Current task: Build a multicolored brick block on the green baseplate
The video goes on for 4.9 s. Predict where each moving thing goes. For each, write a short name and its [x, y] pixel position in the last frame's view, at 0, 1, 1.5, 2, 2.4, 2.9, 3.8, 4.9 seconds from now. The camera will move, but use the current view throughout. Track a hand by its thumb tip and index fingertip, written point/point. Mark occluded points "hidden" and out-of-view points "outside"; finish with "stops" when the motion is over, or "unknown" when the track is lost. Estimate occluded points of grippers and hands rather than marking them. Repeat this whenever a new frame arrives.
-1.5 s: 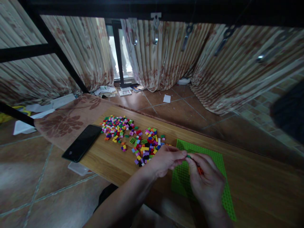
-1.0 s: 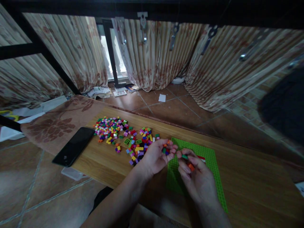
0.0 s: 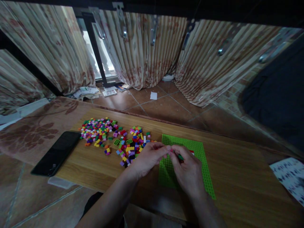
small dark green brick: [180, 157] [176, 158] hidden hidden hidden hidden [150, 160] hidden
handful of small colored bricks: [160, 148] [162, 149] [162, 151] [143, 147] [89, 128] hidden hidden hidden
left hand: [173, 147]/[167, 155] [161, 145]/[164, 144] [161, 145]/[165, 144] [147, 133]/[151, 137] [88, 123]/[90, 124] [92, 120]/[101, 123] [118, 145]/[120, 142] [154, 142]/[154, 134]
right hand: [170, 151]/[168, 151] [165, 153]/[163, 147] [169, 152]/[164, 146] [171, 151]/[168, 147] [171, 152]/[169, 147] [170, 153]/[168, 148] [160, 151]/[147, 150] [154, 156]/[151, 145]

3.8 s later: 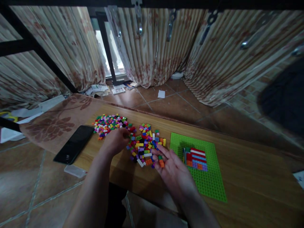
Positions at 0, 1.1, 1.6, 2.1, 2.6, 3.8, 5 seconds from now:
small orange brick: [161, 163] hidden [163, 176] stops
lime green square brick: hidden [161, 134] [161, 133] [180, 141] [187, 148] stops
left hand: [128, 140]/[130, 138] [164, 140]/[164, 132] [166, 140]/[164, 132] [184, 146]/[185, 140] [189, 148]/[192, 147] [190, 148]/[194, 148] [185, 144]/[190, 143]
right hand: [170, 149]/[157, 146] [164, 153]/[161, 143] [165, 152]/[163, 142] [224, 147]/[222, 143] [224, 149]/[219, 145] [206, 152]/[198, 150] [213, 154]/[205, 154]

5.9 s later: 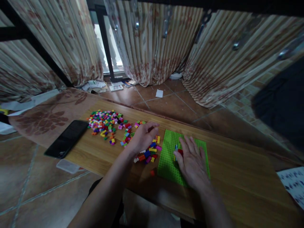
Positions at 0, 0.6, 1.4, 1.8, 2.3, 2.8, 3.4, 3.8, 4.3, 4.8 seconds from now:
long orange brick: [142, 158] [142, 158] [142, 158] [140, 157] [199, 140] [191, 143] [182, 143] stops
left hand: [159, 129]/[161, 127] [149, 124]/[151, 122] [145, 123]/[145, 120] [140, 120]/[140, 119] [153, 129]/[155, 127] [174, 144]/[177, 142] [176, 145]/[182, 141] [177, 145]/[186, 142] [179, 146]/[185, 145] [182, 144]/[185, 145]
right hand: [176, 151]/[180, 138] [166, 165]/[166, 158] [145, 160]/[143, 153] [144, 158]/[141, 154] [199, 143]/[199, 139] [193, 145]/[190, 142] [187, 146]/[181, 141] [187, 147]/[181, 142] [186, 147]/[180, 142] [183, 147]/[180, 143]

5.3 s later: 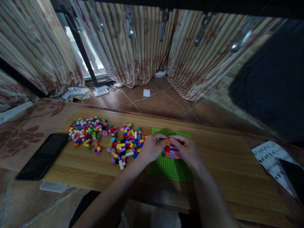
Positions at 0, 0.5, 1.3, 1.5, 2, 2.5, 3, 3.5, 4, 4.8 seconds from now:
left hand: [167, 141]/[171, 141] [167, 141]/[170, 142] [167, 142]/[170, 141] [167, 143]/[169, 141] [167, 143]/[168, 142] [169, 145]/[168, 139] [170, 148]/[169, 140] [172, 154]/[170, 140] [172, 149]/[168, 138] [133, 122]/[133, 119]
right hand: [171, 137]/[168, 137] [169, 138]/[168, 140] [169, 139]/[168, 141] [169, 139]/[168, 141] [171, 139]/[167, 141] [177, 142]/[176, 141] [176, 144]/[174, 142] [177, 155]/[177, 141] [177, 156]/[176, 144] [141, 167]/[140, 160]

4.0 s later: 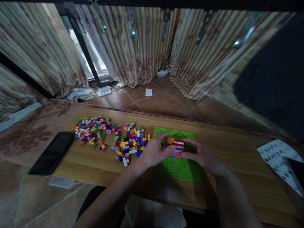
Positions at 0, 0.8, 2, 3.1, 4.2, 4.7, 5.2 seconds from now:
small orange brick: hidden [142, 161] [189, 140] [140, 156] hidden hidden [145, 157]
light purple square brick: hidden hidden hidden [131, 152] [127, 148] [149, 141] [159, 141]
left hand: [174, 147]/[170, 136] [135, 120]/[135, 117] [152, 132]/[155, 131] [115, 117]/[116, 116] [115, 117]/[116, 116] [152, 138]/[156, 136] [161, 141]/[159, 143]
right hand: [179, 154]/[178, 142] [144, 164]/[143, 158] [185, 141]/[191, 140] [142, 158]/[139, 155] [130, 147]/[128, 149] [150, 140]/[150, 141] [158, 143]/[158, 141]

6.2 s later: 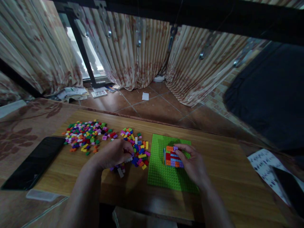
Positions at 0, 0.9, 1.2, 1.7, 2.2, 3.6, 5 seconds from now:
magenta brick: [148, 154] [148, 154] [148, 154] [148, 154] [148, 154] [144, 155] [142, 157]
left hand: [130, 156]/[134, 158] [142, 143]/[145, 146] [136, 138]/[137, 139] [120, 136]/[123, 137] [124, 146]/[129, 146] [115, 134]/[120, 134] [124, 144]/[125, 142]
right hand: [177, 150]/[174, 147] [174, 150]/[172, 149] [175, 152]/[174, 146] [201, 147]/[196, 147] [145, 170]/[142, 165] [147, 158]/[143, 153] [145, 160]/[140, 157]

